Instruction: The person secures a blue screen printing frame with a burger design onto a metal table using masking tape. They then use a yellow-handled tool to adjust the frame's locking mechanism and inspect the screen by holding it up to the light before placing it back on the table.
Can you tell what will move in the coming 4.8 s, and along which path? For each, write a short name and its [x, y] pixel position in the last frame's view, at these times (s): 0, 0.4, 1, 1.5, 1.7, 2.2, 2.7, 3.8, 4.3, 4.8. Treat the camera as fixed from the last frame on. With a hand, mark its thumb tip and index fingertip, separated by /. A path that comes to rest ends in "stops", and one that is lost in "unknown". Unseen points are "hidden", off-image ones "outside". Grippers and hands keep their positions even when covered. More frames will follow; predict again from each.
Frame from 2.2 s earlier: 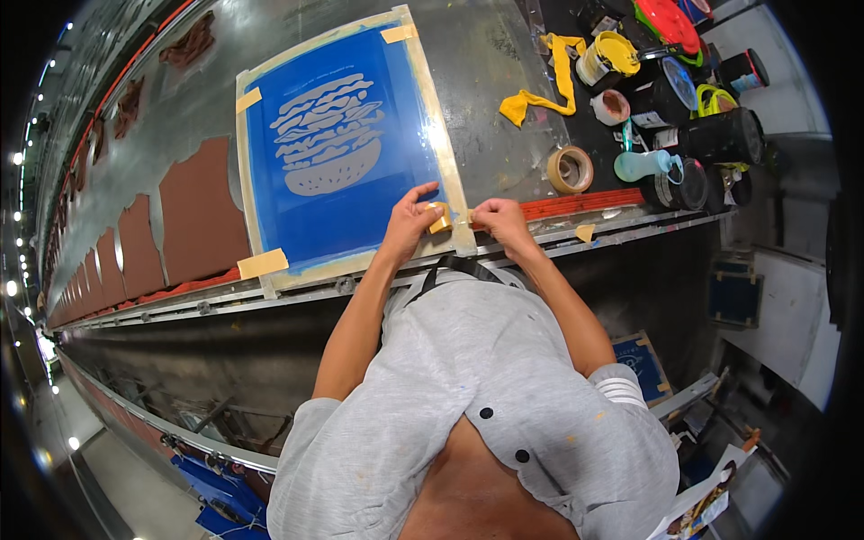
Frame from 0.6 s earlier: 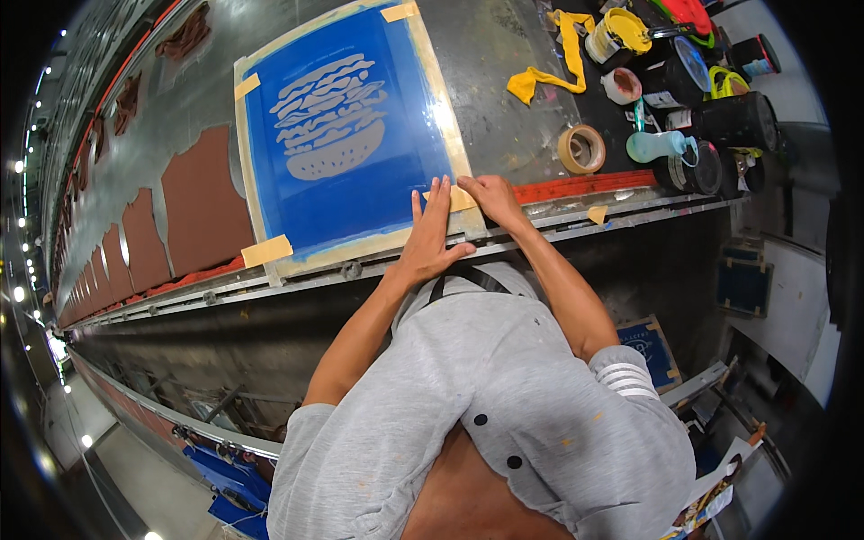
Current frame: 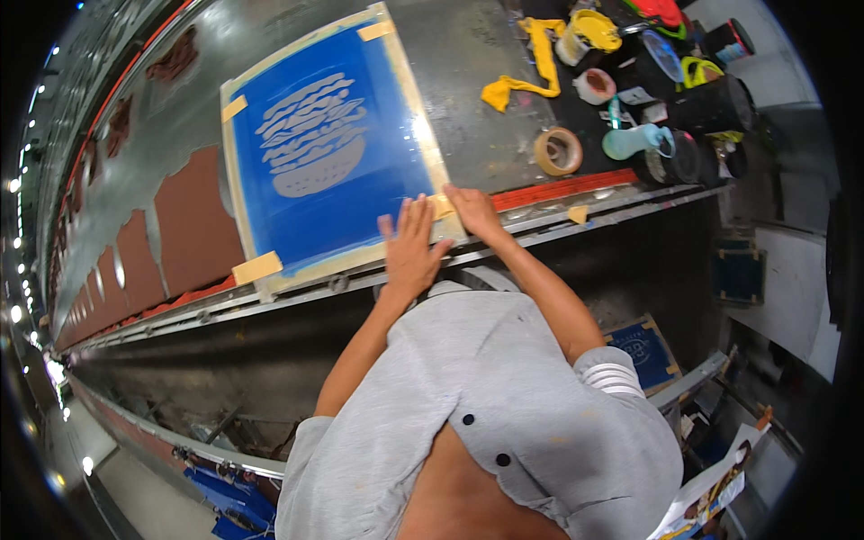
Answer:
roll of masking tape: [558, 151] [557, 153] [486, 177] [518, 203] [525, 199] [578, 118] stops
long masking tape strip: hidden hidden hidden [464, 193] [471, 201] [392, 159] hidden [301, 239] [305, 234] [306, 230]
left hand: [451, 241]/[427, 204] [415, 215]/[408, 194] [478, 188]/[458, 147] [434, 184]/[423, 171] [437, 190]/[431, 186] [348, 167]/[335, 138] [426, 211]/[397, 153] [302, 242]/[295, 220] [310, 234]/[305, 211] [304, 226]/[307, 212]
right hand: [449, 189]/[455, 203] [558, 173]/[560, 165] [493, 202]/[497, 194] [499, 194]/[516, 200] [501, 188]/[517, 197] [565, 123]/[576, 122] [441, 207]/[434, 196] [323, 269]/[322, 269] [322, 261]/[318, 263] [326, 254]/[320, 253]

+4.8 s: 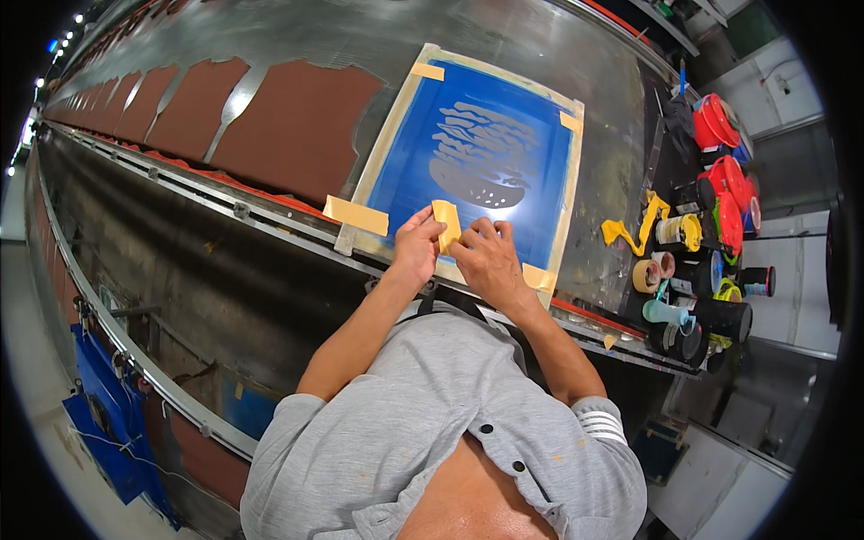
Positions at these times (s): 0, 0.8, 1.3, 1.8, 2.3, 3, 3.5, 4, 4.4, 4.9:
long masking tape strip: [445, 223] [468, 223] [467, 224] [465, 226] [471, 198] [480, 246] [482, 205] [464, 231] [476, 237] [484, 217]
left hand: [440, 217]/[441, 207] [456, 212]/[470, 208] [459, 215]/[471, 213] [460, 218]/[472, 214] [471, 203]/[467, 212] [483, 241]/[471, 252] [479, 211]/[470, 212] [454, 226]/[453, 219] [469, 227]/[470, 234] [469, 219]/[473, 224]
right hand: [460, 256]/[459, 253] [481, 227]/[482, 229] [483, 225]/[485, 229] [486, 224]/[487, 231] [509, 204]/[514, 200] [484, 222]/[484, 228] [496, 205]/[498, 207] [481, 231]/[479, 225] [492, 234]/[483, 230] [477, 223]/[479, 220]

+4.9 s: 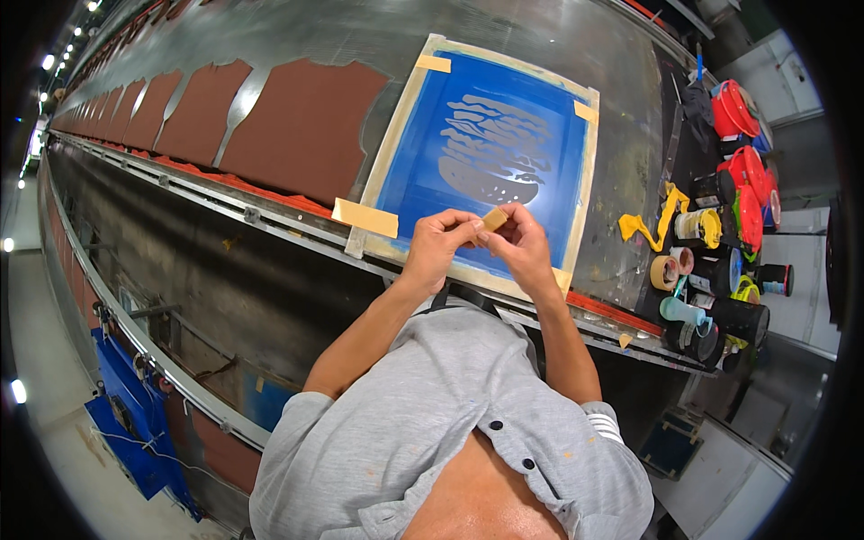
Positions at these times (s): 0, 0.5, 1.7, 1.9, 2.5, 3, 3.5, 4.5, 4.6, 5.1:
long masking tape strip: [493, 220] [489, 240] [418, 226] [392, 218] hidden hidden [306, 234] [374, 227] hidden hidden
wide masking tape strip: [366, 217] [366, 217] [366, 217] [366, 217] [366, 217] [366, 217] [366, 217] [390, 225] [386, 228] [382, 228]
left hand: [477, 222]/[482, 227] [480, 233]/[487, 230] [408, 222]/[415, 227] [384, 216]/[390, 220] [367, 220]/[372, 226] [329, 222]/[334, 221] [302, 231]/[305, 230] [376, 218]/[374, 218] stops
right hand: [486, 227]/[488, 223] [500, 237]/[489, 231] [432, 228]/[424, 224] [406, 221]/[398, 217] [382, 223]/[382, 222] [344, 221]/[347, 223] [324, 236]/[347, 241] [396, 219]/[400, 216] [389, 221]/[392, 225] [385, 242]/[386, 236]

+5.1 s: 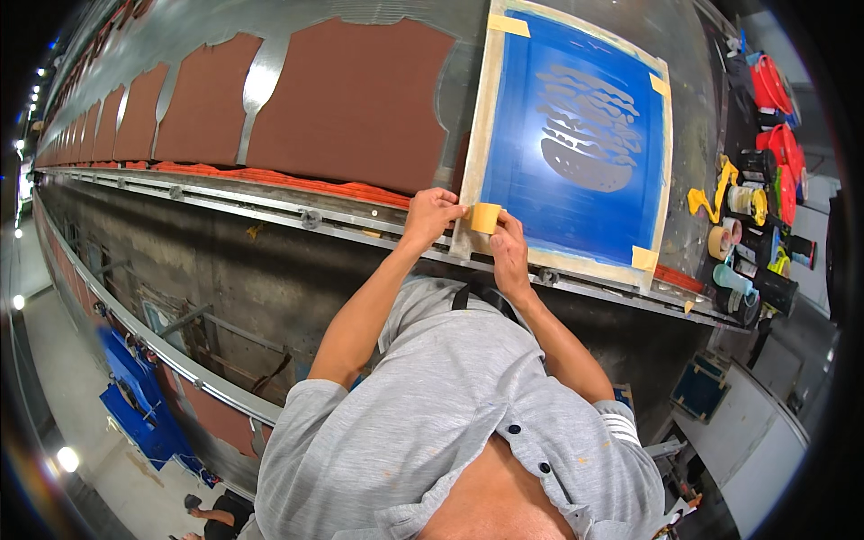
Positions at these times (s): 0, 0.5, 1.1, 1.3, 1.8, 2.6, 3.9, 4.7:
blue burger-design printing screen: [578, 143] [578, 143] [578, 143] [578, 143] [578, 143] [578, 143] [631, 66] [717, 166]
wide masking tape strip: [485, 217] [487, 223] [486, 211] [486, 209] [487, 212] [491, 213] [585, 75] hidden
left hand: [465, 207]/[458, 202] [459, 196]/[465, 209] [468, 193]/[461, 195] [470, 201]/[467, 199] [493, 211]/[477, 211] [460, 225]/[456, 222] [596, 107]/[582, 110] [685, 293]/[683, 286]
right hand: [491, 234]/[484, 223] [460, 260]/[470, 224] [479, 252]/[480, 215] [485, 246]/[486, 213] [506, 237]/[503, 213] [468, 238]/[473, 206] [681, 229]/[684, 223] [550, 369]/[542, 369]

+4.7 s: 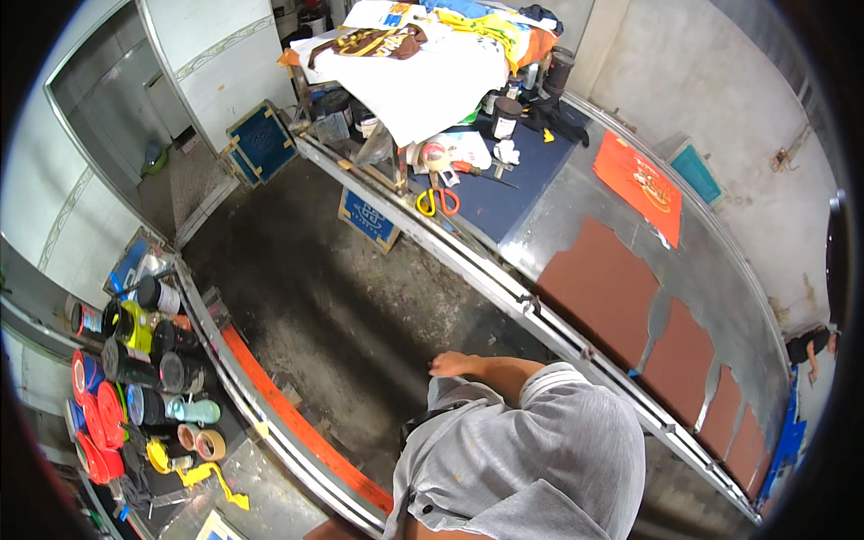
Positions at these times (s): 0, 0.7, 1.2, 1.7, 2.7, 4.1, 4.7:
yellow squeegee tool: hidden hidden hidden hidden hidden [523, 5] [363, 11]
left hand: [269, 454]/[267, 448] [240, 316]/[243, 310] [286, 197]/[290, 203] [202, 206]/[208, 209] [277, 100]/[277, 105] [377, 74]/[376, 76] [386, 82]/[385, 83]
right hand: [434, 376]/[441, 372] [383, 308]/[391, 307] [367, 241]/[371, 247] [266, 174]/[270, 176] [290, 103]/[293, 109] [518, 9]/[517, 12] [370, 7]/[371, 11]

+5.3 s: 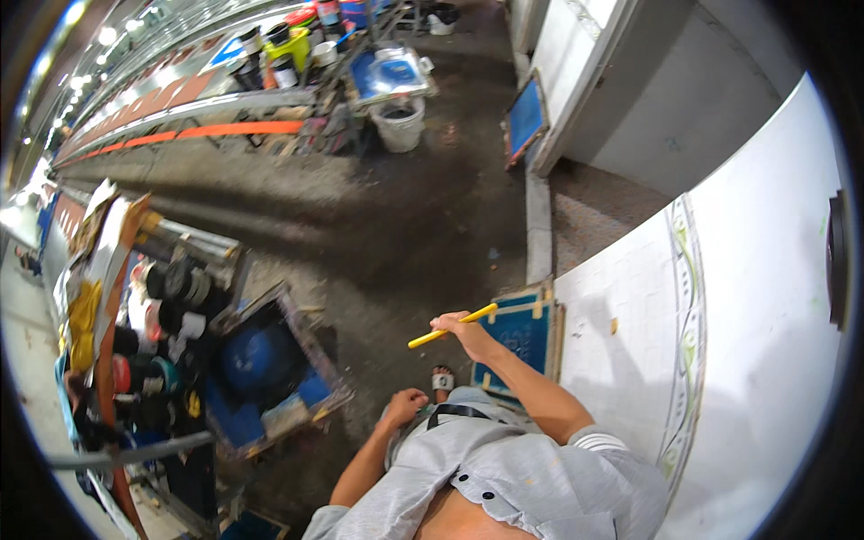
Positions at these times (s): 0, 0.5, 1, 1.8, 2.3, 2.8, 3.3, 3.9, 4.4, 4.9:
yellow squeegee tool: [452, 325] [558, 242] [555, 205] [533, 66] [516, 29] [508, 11] outside outside outside outside
left hand: [424, 400]/[422, 398] [435, 230]/[431, 234] [480, 107]/[480, 113] [473, 17]/[474, 21] [449, 33]/[447, 34] outside/[454, 1] outside outside outside outside
right hand: [439, 319]/[433, 334] [551, 234]/[545, 234] [549, 207]/[551, 211] [527, 67]/[526, 70] [513, 29]/[514, 31] [504, 10]/[506, 13] [502, 0]/[503, 0] outside outside outside

